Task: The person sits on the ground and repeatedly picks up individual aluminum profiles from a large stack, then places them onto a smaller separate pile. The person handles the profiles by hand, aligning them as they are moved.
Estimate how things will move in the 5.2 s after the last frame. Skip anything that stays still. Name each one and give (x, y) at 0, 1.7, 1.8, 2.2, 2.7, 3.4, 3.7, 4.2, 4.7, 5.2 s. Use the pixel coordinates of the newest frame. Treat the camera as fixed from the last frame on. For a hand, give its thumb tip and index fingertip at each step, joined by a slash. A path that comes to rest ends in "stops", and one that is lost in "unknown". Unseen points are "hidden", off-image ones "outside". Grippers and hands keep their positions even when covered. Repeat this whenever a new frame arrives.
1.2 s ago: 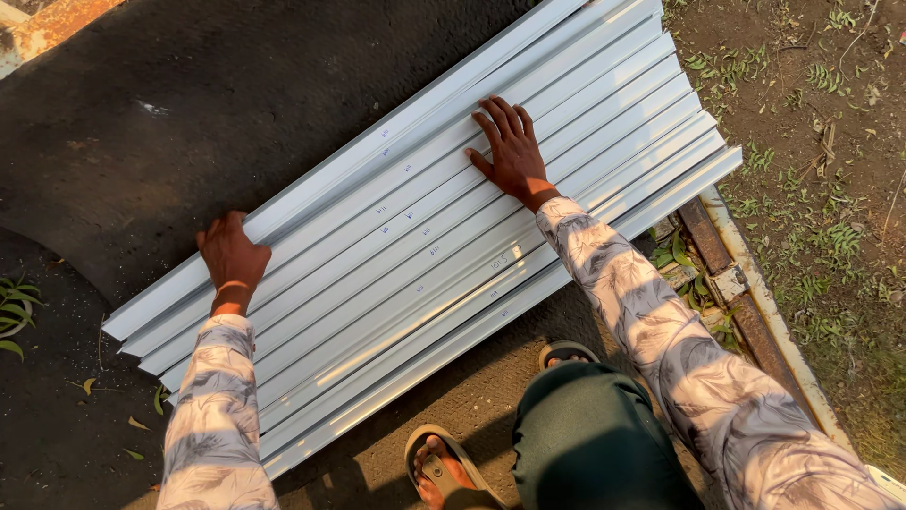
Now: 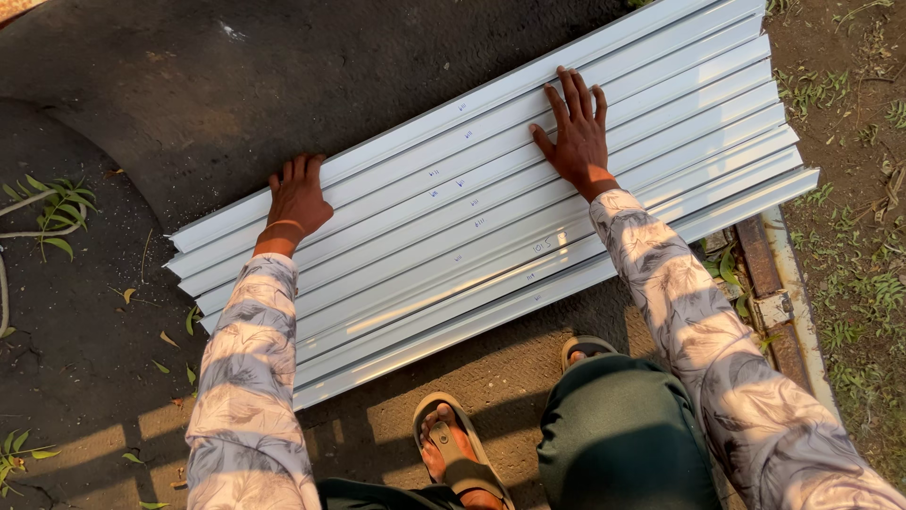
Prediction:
white aluminum profile: (460, 109) (461, 110) (461, 110) (461, 110) (462, 105) (486, 222) (537, 341) (516, 349) stops
white aluminum profile: (535, 296) (535, 296) (535, 296) (535, 296) (535, 296) (535, 296) (535, 296) (535, 296) (530, 296) (534, 337)
left hand: (319, 203)/(323, 150) (286, 168)/(283, 154) (298, 199)/(292, 183) (333, 178)/(322, 147) (363, 170)/(351, 144) (359, 271)/(369, 254) (392, 392)/(403, 378) (403, 388)/(410, 362) (414, 359)/(407, 334) (416, 398)/(412, 370)

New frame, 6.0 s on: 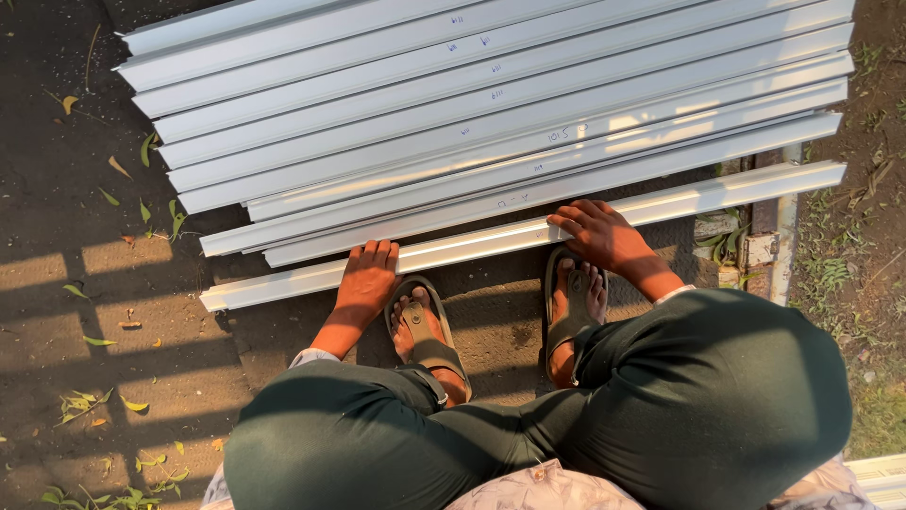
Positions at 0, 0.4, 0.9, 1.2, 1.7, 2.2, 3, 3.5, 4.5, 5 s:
white aluminum profile: (521, 241) (530, 240) (515, 217) outside outside outside hidden hidden hidden hidden
white aluminum profile: (524, 234) (530, 234) (515, 211) outside outside outside hidden hidden hidden hidden
white aluminum profile: (531, 166) (531, 166) (531, 166) (531, 166) (531, 166) (531, 166) (529, 168) (539, 189) (539, 217) outside
left hand: (398, 282)/(393, 246) (401, 279)/(398, 247) (358, 252)/(367, 229) (282, 36)/outside outside (344, 53)/outside (412, 213)/(394, 186) (418, 240)/(409, 211) (411, 270)/(403, 241) outside
right hand: (567, 243)/(550, 216) (619, 237)/(605, 201) (625, 199)/(605, 176) outside outside (549, 186)/(571, 140) (586, 164)/(589, 136) (596, 193)/(590, 164) (617, 220)/(608, 183) outside

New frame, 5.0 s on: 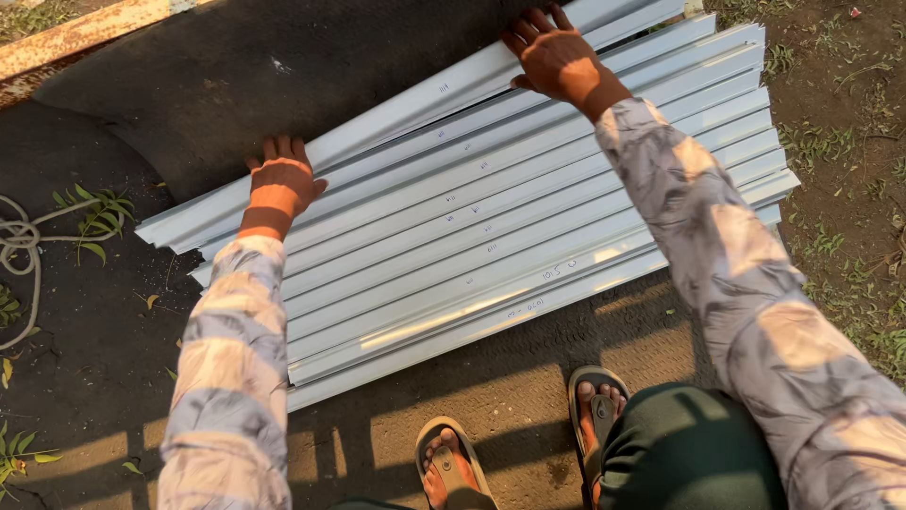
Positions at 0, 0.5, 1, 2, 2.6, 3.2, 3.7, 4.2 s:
white aluminum profile: (439, 93) (423, 79) (423, 79) hidden hidden hidden hidden hidden
white aluminum profile: (524, 310) (524, 310) (524, 310) (538, 323) (531, 316) (528, 257) (418, 116) (418, 116)
left hand: (333, 181)/(297, 131) (353, 159)/(292, 106) (396, 212)/(370, 184) (417, 390)/(413, 356) (418, 377)/(407, 348) (381, 343)/(374, 304) (363, 145)/(307, 82) (348, 172)/(320, 114)
right hand: (502, 84)/(493, 21) (471, 107)/(493, 17) (505, 177)/(504, 135) (588, 318)/(566, 296) (568, 320)/(554, 295) (578, 260)/(554, 227) (457, 92)/(465, 2) (522, 155)/(551, 99)

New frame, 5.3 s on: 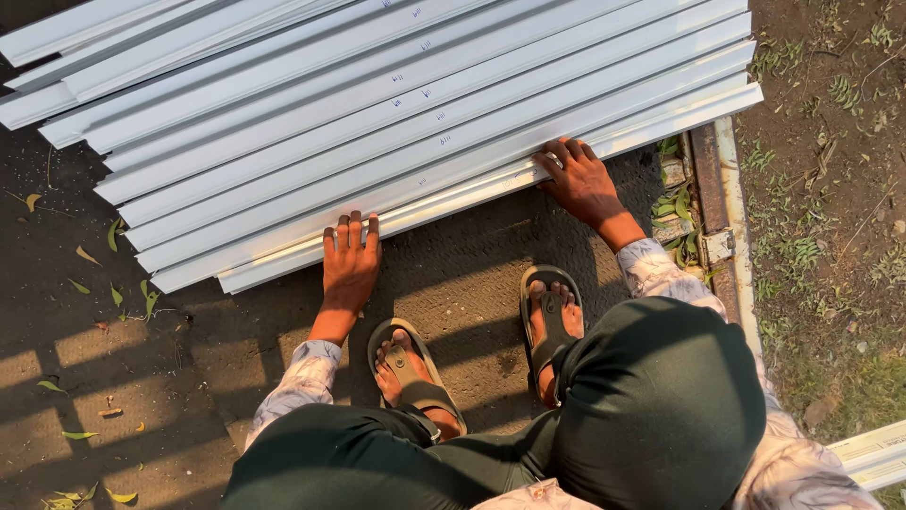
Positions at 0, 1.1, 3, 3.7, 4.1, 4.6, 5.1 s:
white aluminum profile: (495, 187) (494, 239) (494, 239) hidden hidden hidden hidden
white aluminum profile: (495, 178) (479, 208) outside hidden hidden hidden hidden
white aluminum profile: (446, 173) (446, 173) (446, 173) (465, 173) (467, 201) (474, 256) (477, 254)
left hand: (375, 242)/(369, 216) (359, 262)/(342, 238) (311, 70)/(280, 27) (366, 231)/(358, 205) (366, 245)/(366, 221) (388, 301)/(377, 275) (357, 271)/(344, 247)
right hand: (542, 185)/(537, 155) (553, 200)/(545, 175) (490, 49)/(493, 2) (519, 170)/(521, 138) (531, 194)/(521, 162) (534, 250)/(528, 220) (569, 191)/(555, 166)

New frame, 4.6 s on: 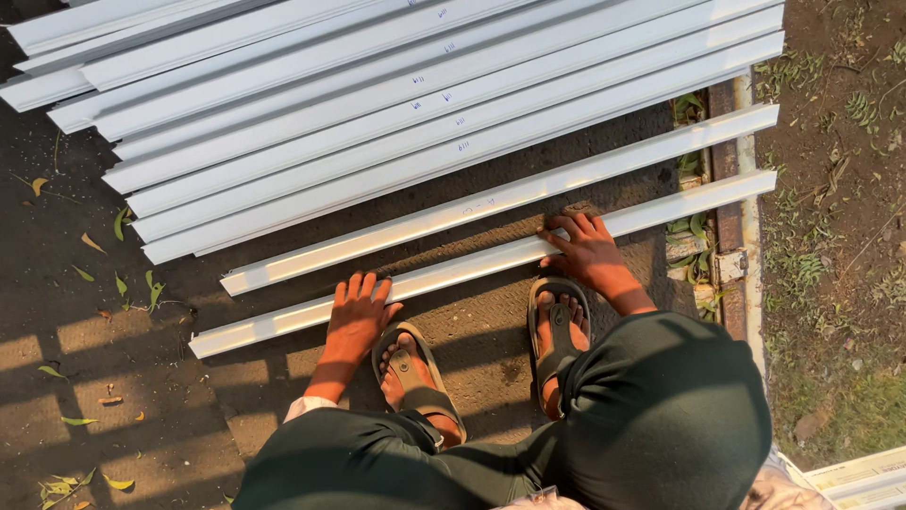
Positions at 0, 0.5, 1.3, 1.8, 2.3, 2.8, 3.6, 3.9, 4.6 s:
white aluminum profile: (484, 262) (488, 260) (485, 204) outside outside hidden hidden hidden hidden
white aluminum profile: (503, 197) (505, 209) (494, 198) outside outside hidden hidden hidden hidden
white aluminum profile: (464, 146) (464, 146) (464, 146) (464, 146) (464, 146) (472, 146) (456, 185) (480, 246) (485, 250)
white aluminum profile: hidden hidden hidden hidden hidden hidden hidden (462, 184) (483, 225)
left hand: (395, 303)/(385, 275) (366, 271)/(354, 246) (321, 262)/(317, 221) (289, 13)/outside (334, 65)/outside (392, 198)/(406, 169) (384, 207)/(390, 185) (410, 285)/(414, 253) (378, 276)/(379, 241)
right hand: (545, 260)/(542, 229) (585, 202)/(572, 176) (601, 177)/(587, 142) outside (483, 35)/outside (503, 154)/(510, 115) (510, 192)/(507, 160) (522, 252)/(525, 202) (569, 217)/(563, 183)

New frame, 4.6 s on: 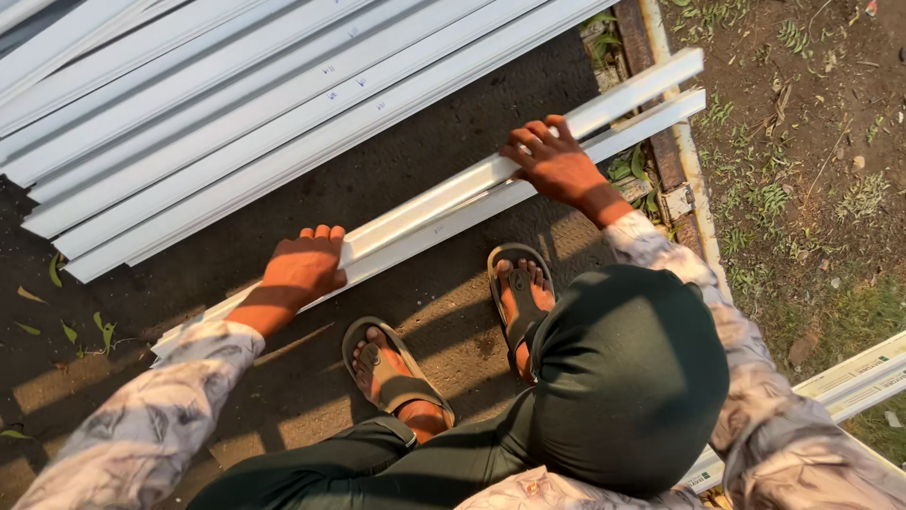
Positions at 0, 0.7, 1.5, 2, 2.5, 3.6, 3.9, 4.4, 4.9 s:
white aluminum profile: (439, 229) (425, 227) outside hidden hidden hidden hidden hidden hidden
white aluminum profile: (432, 205) (421, 221) outside hidden hidden hidden hidden hidden hidden
white aluminum profile: (382, 108) (382, 108) (382, 108) (388, 100) (389, 116) (438, 217) (438, 217) (429, 228) outside
white aluminum profile: hidden hidden hidden hidden hidden (416, 131) (438, 198) (429, 223) outside
left hand: (337, 275)/(332, 240) (326, 291)/(321, 254) outside (307, 197)/(277, 162) (299, 189)/(279, 157) (294, 220)/(264, 193) (311, 287)/(285, 262) (304, 315)/(297, 277) (144, 38)/outside
right hand: (515, 182)/(502, 149) (559, 179)/(539, 151) unknown

